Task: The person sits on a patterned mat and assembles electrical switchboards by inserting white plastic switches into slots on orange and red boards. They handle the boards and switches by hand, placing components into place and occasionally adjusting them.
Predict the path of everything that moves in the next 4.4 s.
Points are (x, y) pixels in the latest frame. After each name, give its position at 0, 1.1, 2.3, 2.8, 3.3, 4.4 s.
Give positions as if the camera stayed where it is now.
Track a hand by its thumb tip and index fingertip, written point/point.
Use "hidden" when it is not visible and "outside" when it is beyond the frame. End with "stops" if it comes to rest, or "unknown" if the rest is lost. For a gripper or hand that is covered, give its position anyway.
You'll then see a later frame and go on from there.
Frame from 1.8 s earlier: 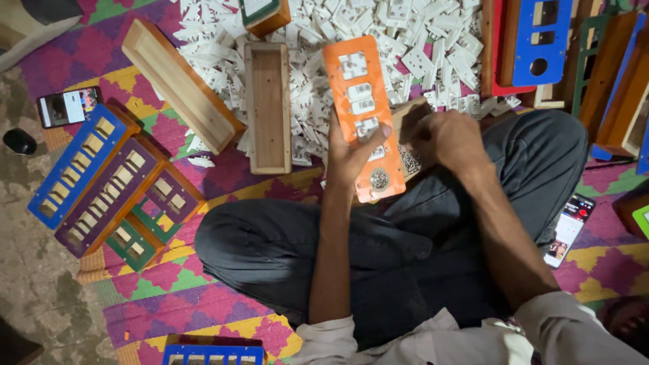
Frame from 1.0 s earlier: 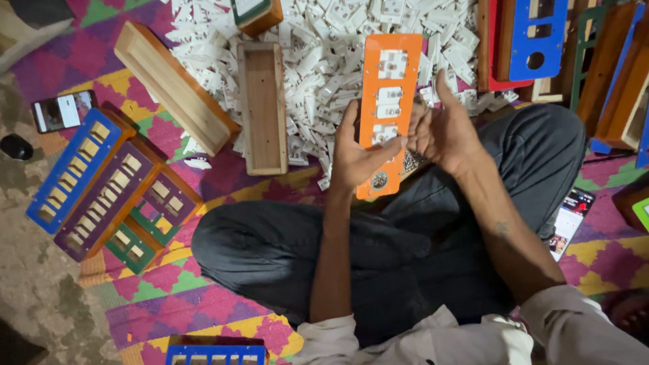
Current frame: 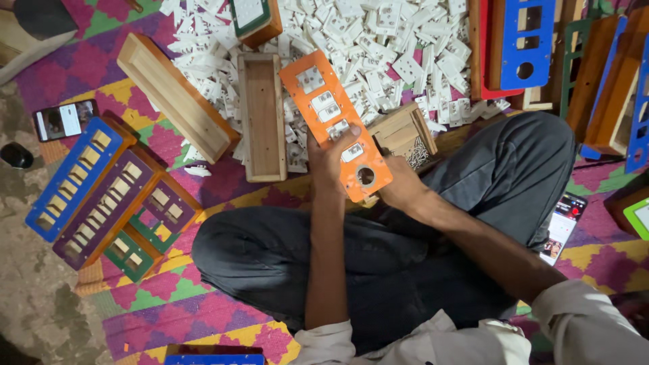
orange switchboard faceplate with white switches: (336, 126) (364, 132) (361, 140) (366, 126) (386, 133) (386, 138)
left hand: (356, 129)/(337, 111) (383, 144)/(363, 119) (380, 145)/(370, 120) (372, 108)/(368, 94) (392, 125)/(385, 103) (400, 127)/(388, 102)
right hand: (371, 183)/(368, 177) (383, 124)/(379, 118) (377, 136)/(383, 121) (416, 137)/(413, 135) (412, 103)/(412, 90) (410, 103)/(398, 118)

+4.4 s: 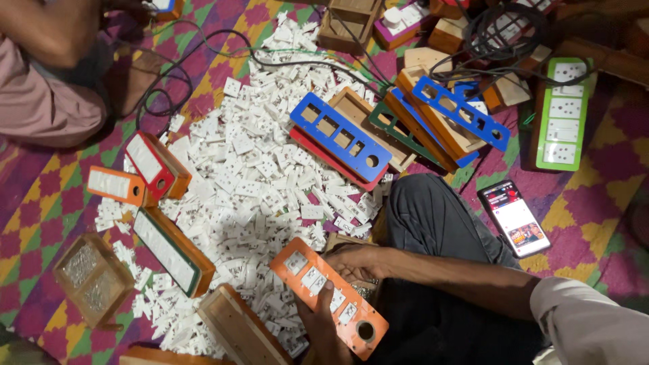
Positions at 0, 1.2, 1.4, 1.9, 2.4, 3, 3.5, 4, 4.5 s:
orange switchboard faceplate with white switches: (329, 297) (302, 319) (304, 318) (304, 315) (323, 301) (329, 298) (329, 300) (324, 300) (324, 303)
left hand: (329, 283)/(312, 271) (289, 316)/(271, 312) (288, 314)/(273, 310) (291, 309)/(272, 305) (320, 290)/(299, 279) (321, 286)/(309, 272) (320, 287)/(311, 273) (313, 293)/(301, 277) (316, 293)/(305, 276)
right hand: (321, 263)/(324, 277) (353, 320)/(346, 316) (353, 313)/(344, 308) (340, 308)/(322, 311) (319, 273)/(313, 268) (315, 273)/(310, 269) (311, 275)/(303, 270) (316, 282)/(309, 265) (318, 289)/(314, 281)

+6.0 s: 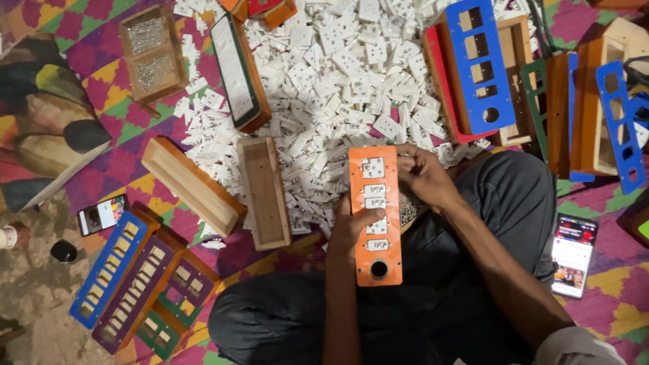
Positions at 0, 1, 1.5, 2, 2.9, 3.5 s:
orange switchboard faceplate with white switches: (375, 215) (356, 213) (368, 213) stops
left hand: (380, 211)/(374, 186) (356, 203)/(353, 181) (370, 207)/(362, 176) (368, 208)/(366, 182) (370, 210)/(368, 184) (370, 211)/(371, 183)
right hand: (390, 171)/(383, 154) (368, 235)/(363, 221) (380, 168)/(375, 163) (374, 175)/(380, 166) (379, 170)/(380, 163) (379, 169)/(381, 159)

